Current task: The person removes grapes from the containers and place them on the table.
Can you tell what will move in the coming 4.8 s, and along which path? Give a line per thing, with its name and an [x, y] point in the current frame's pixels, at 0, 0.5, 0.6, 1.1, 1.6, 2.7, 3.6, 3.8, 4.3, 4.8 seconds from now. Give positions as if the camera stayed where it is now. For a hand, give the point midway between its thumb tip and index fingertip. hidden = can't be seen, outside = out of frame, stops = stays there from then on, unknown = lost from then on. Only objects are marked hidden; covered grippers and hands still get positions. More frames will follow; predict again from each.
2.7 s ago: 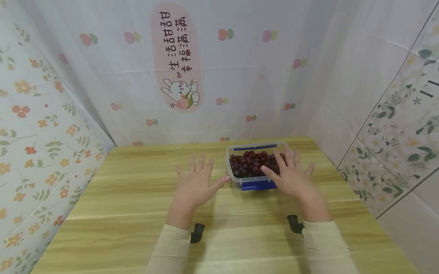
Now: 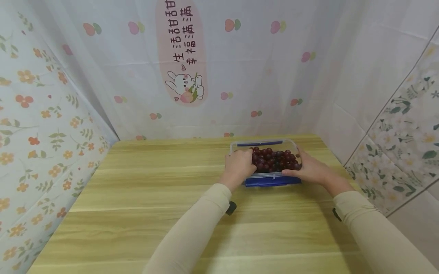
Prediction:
large red grape bunch: [262, 157] [261, 155] [260, 155] [260, 147] [257, 135] [218, 124] [158, 134] [150, 141] [130, 154] [132, 161]
left hand: [255, 160] [255, 150] [255, 149] [258, 139] [254, 127] [208, 113] [145, 127] [137, 135] [118, 149] [122, 157]

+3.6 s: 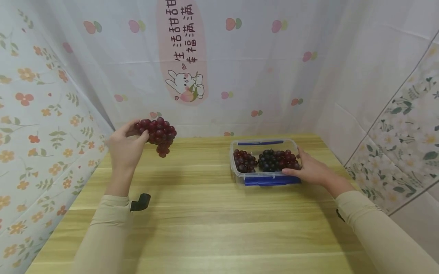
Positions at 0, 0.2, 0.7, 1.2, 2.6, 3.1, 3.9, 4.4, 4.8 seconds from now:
large red grape bunch: [158, 133] [150, 140] [130, 153] [132, 160] [135, 165] [136, 164] [136, 163] [132, 165] [132, 165]
left hand: [145, 126] [137, 134] [118, 147] [122, 156] [126, 158] [137, 162] [137, 162] [156, 141] [196, 136]

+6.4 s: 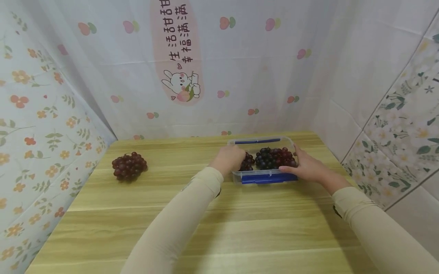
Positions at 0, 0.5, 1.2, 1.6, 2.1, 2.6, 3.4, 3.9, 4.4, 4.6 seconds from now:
red and purple grape bunch: [245, 161] [245, 161] [251, 151] [250, 136] [237, 127] [225, 130] [205, 141] [200, 147] stops
left hand: [239, 163] [244, 165] [253, 145] [253, 127] [239, 116] [227, 120] [207, 132] [201, 138] [203, 139] [202, 142]

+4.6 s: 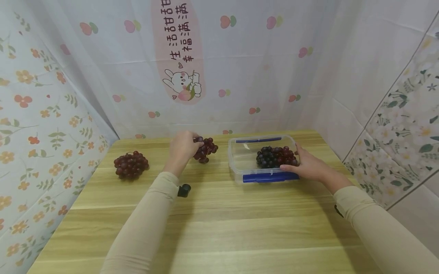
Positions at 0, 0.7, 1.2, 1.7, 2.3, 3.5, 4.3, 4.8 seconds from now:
red and purple grape bunch: [204, 148] [197, 158] [196, 161] [197, 161] [197, 161] [195, 157] stops
left hand: [203, 141] [197, 153] [198, 159] [199, 155] [200, 158] [211, 150] [248, 153] [270, 156]

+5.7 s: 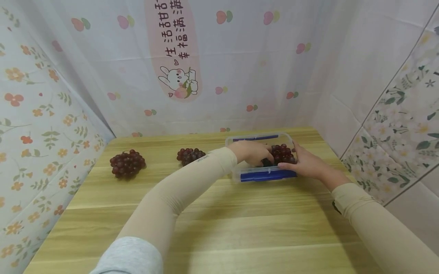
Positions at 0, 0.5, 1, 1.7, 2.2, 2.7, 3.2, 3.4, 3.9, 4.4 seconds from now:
black grape bunch: [265, 159] [265, 159] [265, 159] [260, 160] [258, 159] [258, 157] [256, 157] [255, 157] [252, 154] [251, 148]
left hand: [271, 166] [268, 164] [268, 163] [262, 161] [261, 158] [263, 154] [257, 152] [253, 152] [250, 149] [250, 137]

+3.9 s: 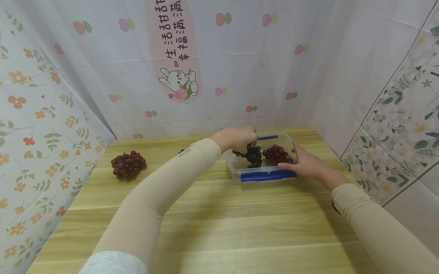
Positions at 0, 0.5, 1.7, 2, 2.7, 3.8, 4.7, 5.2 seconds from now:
black grape bunch: [252, 155] [251, 148] [235, 133] [228, 136] [194, 155] [170, 186] [120, 190] [121, 204]
left hand: [250, 149] [250, 138] [238, 120] [230, 123] [195, 141] [168, 176] [113, 179] [114, 193]

